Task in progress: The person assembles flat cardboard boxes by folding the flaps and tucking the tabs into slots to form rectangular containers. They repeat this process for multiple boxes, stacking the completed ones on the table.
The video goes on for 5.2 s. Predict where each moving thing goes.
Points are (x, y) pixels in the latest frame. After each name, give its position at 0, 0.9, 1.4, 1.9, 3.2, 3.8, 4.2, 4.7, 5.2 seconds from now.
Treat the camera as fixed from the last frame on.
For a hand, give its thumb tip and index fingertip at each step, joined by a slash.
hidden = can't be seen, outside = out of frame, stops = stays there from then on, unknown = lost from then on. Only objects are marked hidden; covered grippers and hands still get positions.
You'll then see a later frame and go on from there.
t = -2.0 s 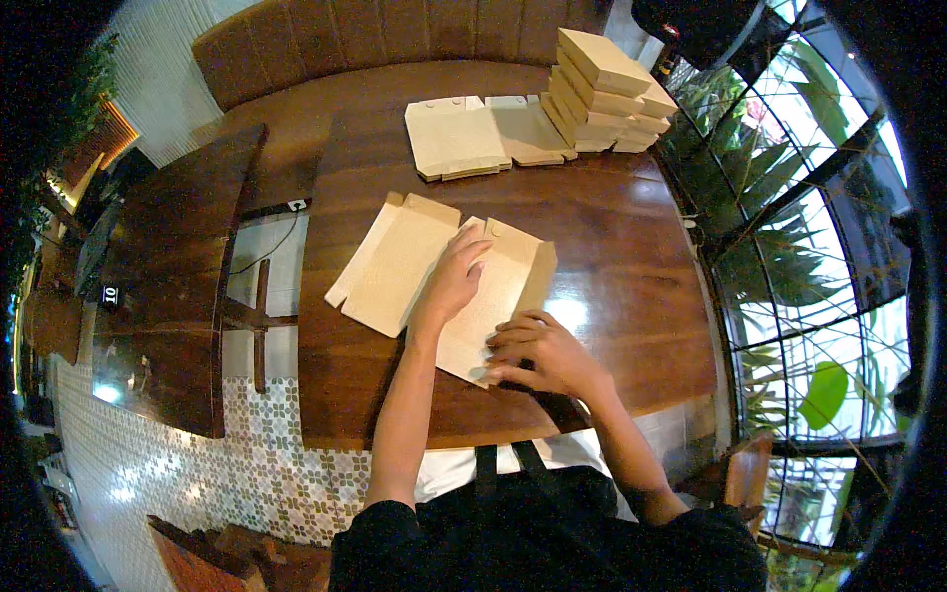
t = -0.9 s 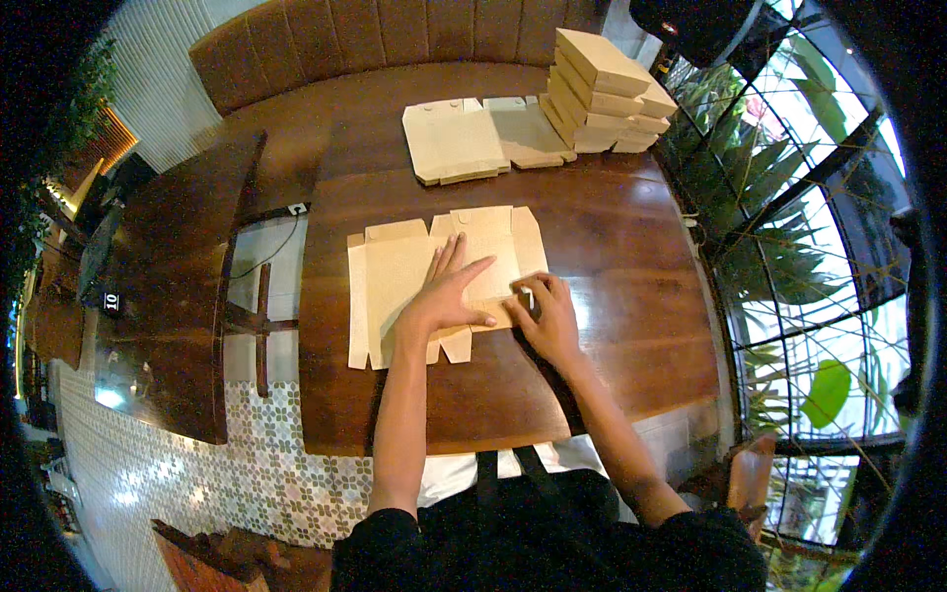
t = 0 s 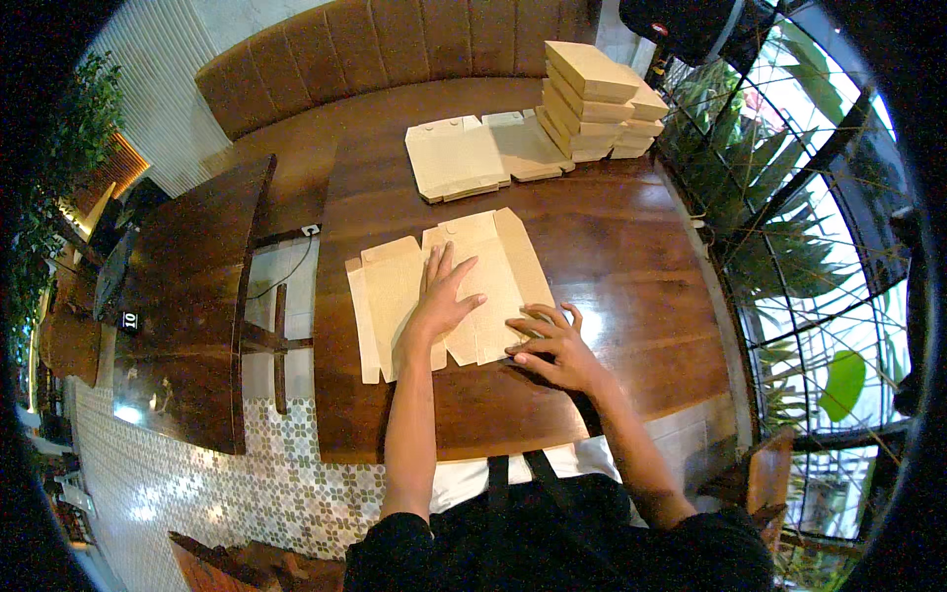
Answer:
flat cardboard box blank: (447, 293) (453, 290) (458, 290) (457, 288) (458, 287) (469, 287) stops
left hand: (484, 300)/(475, 258) (482, 301)/(468, 253) (467, 341)/(449, 266) (431, 382)/(420, 346) (376, 359)/(351, 341) (402, 367)/(382, 341) (408, 371)/(394, 342) (417, 363)/(391, 333) (383, 309)/(365, 294)
right hand: (517, 360)/(511, 340) (473, 321)/(482, 298) (484, 324)/(486, 297) (476, 344)/(470, 327) (447, 351)/(442, 324) (458, 367)/(460, 364) (464, 356)/(462, 352) stops

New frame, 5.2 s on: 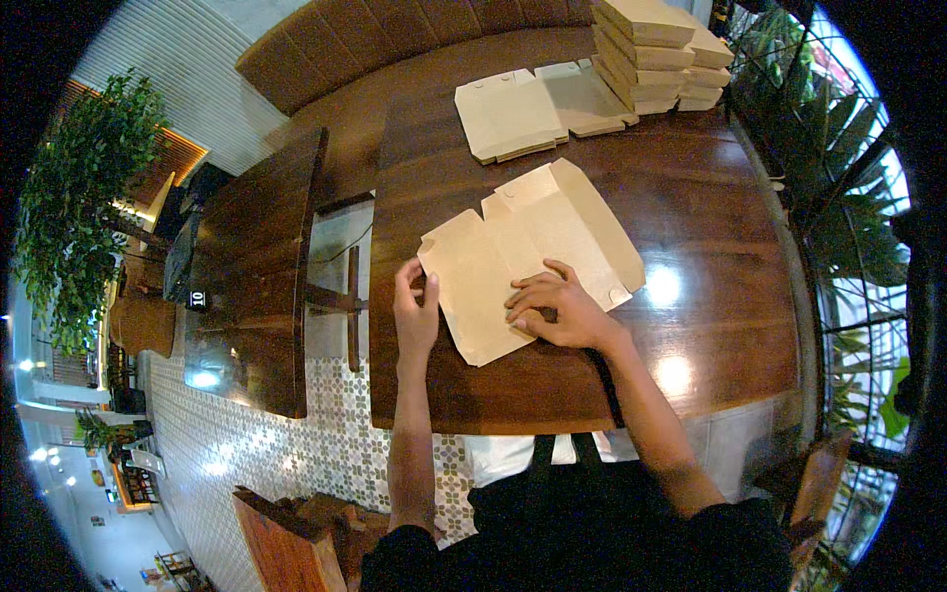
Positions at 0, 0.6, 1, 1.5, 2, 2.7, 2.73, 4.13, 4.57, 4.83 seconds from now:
flat cardboard box blank: (528, 259) (530, 258) (535, 260) (526, 263) (542, 268) (538, 273) stops
left hand: (438, 278)/(421, 262) (448, 253)/(415, 222) (467, 247)/(435, 223) (497, 348)/(484, 316) (589, 409)/(581, 385) (507, 363)/(495, 331) (505, 363)/(495, 330) (535, 365)/(465, 304) (479, 333)/(461, 309) (500, 329)/(481, 295)
right hand: (520, 326)/(517, 322) (517, 330)/(513, 319) (516, 330)/(514, 319) (520, 315)/(518, 308) (526, 311)/(541, 272) (542, 339)/(530, 280) (543, 338)/(531, 280) (503, 299)/(506, 267) (495, 355)/(496, 280) (502, 327)/(505, 267)

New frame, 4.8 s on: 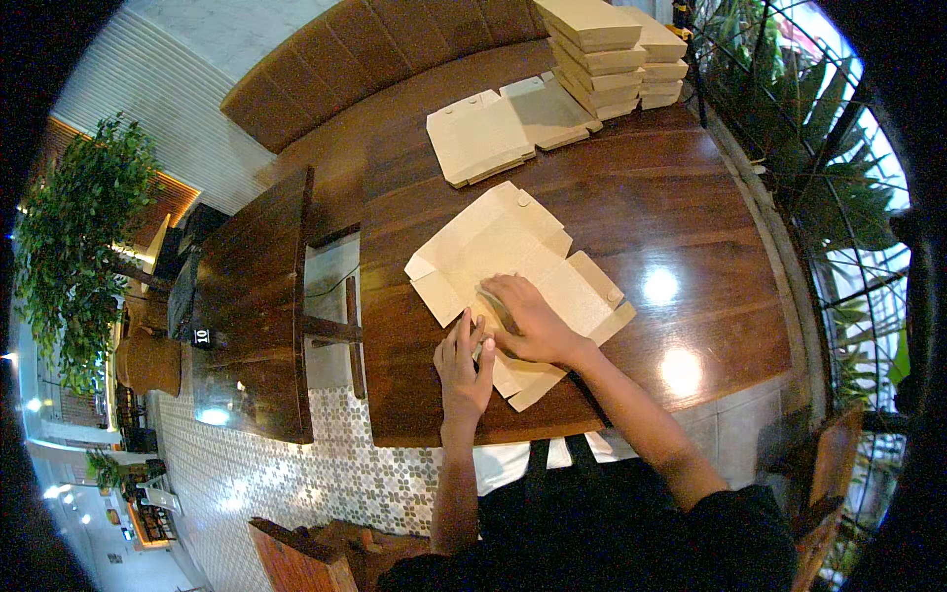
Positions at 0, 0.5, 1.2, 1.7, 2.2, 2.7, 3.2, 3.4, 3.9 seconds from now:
left hand: (486, 343)/(464, 313) (512, 357)/(476, 330) (435, 321)/(410, 301) (455, 318)/(444, 296) (459, 311)/(444, 285) (403, 312)/(406, 295) (430, 294)/(424, 272) (446, 298)/(434, 275) (441, 287)/(432, 274)
right hand: (488, 341)/(485, 285) (477, 311)/(483, 264) (477, 337)/(467, 274) (472, 320)/(465, 273) (470, 310)/(480, 247) (469, 292)/(471, 263) (464, 338)/(455, 314) stops

